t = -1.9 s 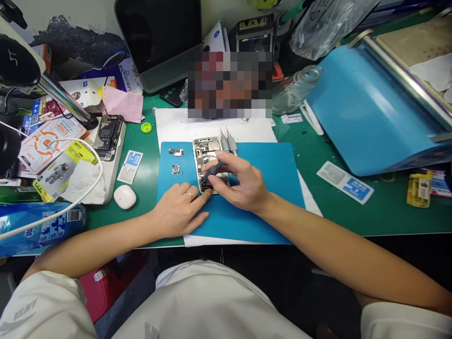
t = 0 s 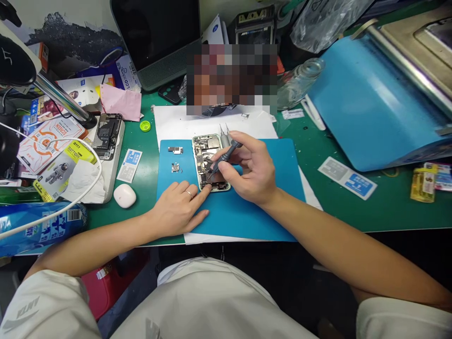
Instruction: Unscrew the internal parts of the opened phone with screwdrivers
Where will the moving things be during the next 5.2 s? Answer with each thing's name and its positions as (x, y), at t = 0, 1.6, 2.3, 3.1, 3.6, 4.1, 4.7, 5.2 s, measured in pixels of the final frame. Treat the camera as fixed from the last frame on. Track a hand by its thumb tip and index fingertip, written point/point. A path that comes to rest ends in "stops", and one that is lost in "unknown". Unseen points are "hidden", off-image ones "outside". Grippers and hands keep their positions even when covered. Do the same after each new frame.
dark gray precision screwdriver: (223, 158) (242, 142) hidden hidden hidden hidden hidden hidden
right hand: (219, 165)/(226, 136) (236, 152)/(233, 129) (207, 191)/(207, 187) (205, 185)/(208, 185) (207, 184)/(211, 185) (212, 185)/(211, 185) stops

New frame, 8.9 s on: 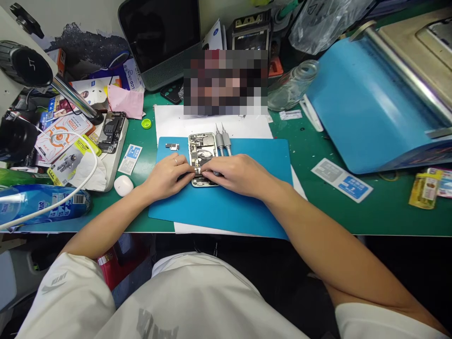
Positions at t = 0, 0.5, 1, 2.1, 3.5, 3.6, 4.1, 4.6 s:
dark gray precision screwdriver: hidden hidden hidden (240, 150) (261, 144) (249, 143) (224, 160) (223, 158)
left hand: (195, 174)/(194, 175) (195, 175)/(194, 175) (195, 177)/(194, 178) (194, 180)/(195, 180) (195, 203)/(195, 180) stops
right hand: (205, 173)/(202, 175) (201, 175)/(204, 177) (205, 179)/(204, 181) (224, 154)/(219, 156) (238, 150)/(265, 120) (230, 151)/(252, 121) (213, 164)/(224, 146) (212, 160)/(227, 150)

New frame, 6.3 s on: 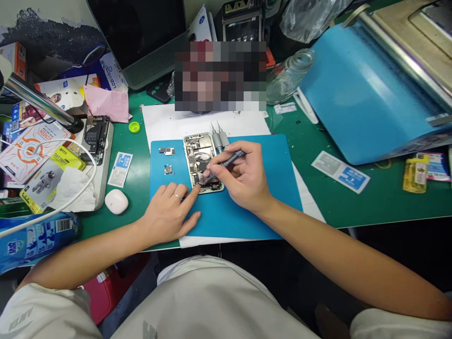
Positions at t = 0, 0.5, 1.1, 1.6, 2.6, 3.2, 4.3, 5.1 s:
dark gray precision screwdriver: (225, 165) (223, 164) (226, 162) (230, 160) (233, 158) (235, 163) (227, 163) (230, 161)
left hand: (201, 214)/(198, 187) (201, 214)/(198, 187) (201, 214)/(198, 187) (201, 214)/(196, 186) (212, 197)/(209, 185) (210, 191)/(205, 193) (204, 189)/(201, 192) (200, 186)/(202, 181)
right hand: (213, 167)/(225, 154) (211, 168)/(223, 155) (214, 164)/(229, 151) (219, 159)/(236, 147) (231, 152)/(237, 139) (226, 163)/(240, 147) (224, 175)/(238, 136) (226, 169)/(246, 130)

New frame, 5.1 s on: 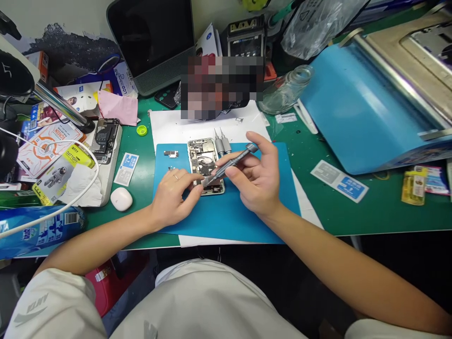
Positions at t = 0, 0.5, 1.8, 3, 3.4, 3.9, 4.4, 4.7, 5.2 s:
dark gray precision screwdriver: (231, 164) (239, 158) (223, 175) (215, 182) stops
left hand: (202, 187)/(204, 183) (205, 204)/(206, 199) (211, 211)/(206, 191) stops
right hand: (227, 171)/(247, 136) (233, 166)/(252, 134) (216, 182)/(226, 159) (210, 188)/(213, 176) (215, 186)/(213, 174) (216, 186)/(212, 174) (220, 185)/(213, 173) (216, 185)/(211, 173) (216, 185)/(210, 173)

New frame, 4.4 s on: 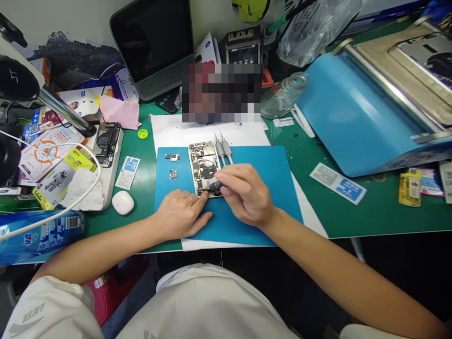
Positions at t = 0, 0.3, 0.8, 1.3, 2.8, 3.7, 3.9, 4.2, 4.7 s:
dark gray precision screwdriver: (218, 185) (217, 183) (217, 183) (217, 183) (222, 180) (224, 179) (234, 178) stops
left hand: (212, 214)/(207, 195) (211, 214)/(206, 195) (212, 214)/(207, 195) (212, 214)/(207, 195) (212, 215)/(207, 195) (209, 209)/(200, 190) (209, 208)/(200, 190) (208, 206)/(201, 188) (210, 209)/(204, 191)
right hand: (223, 188)/(216, 177) (219, 188)/(215, 177) (219, 188)/(214, 176) (218, 187)/(215, 176) (216, 187)/(228, 168) (217, 186)/(231, 165) (220, 185)/(247, 159) (222, 184)/(244, 163) (220, 184)/(236, 165)

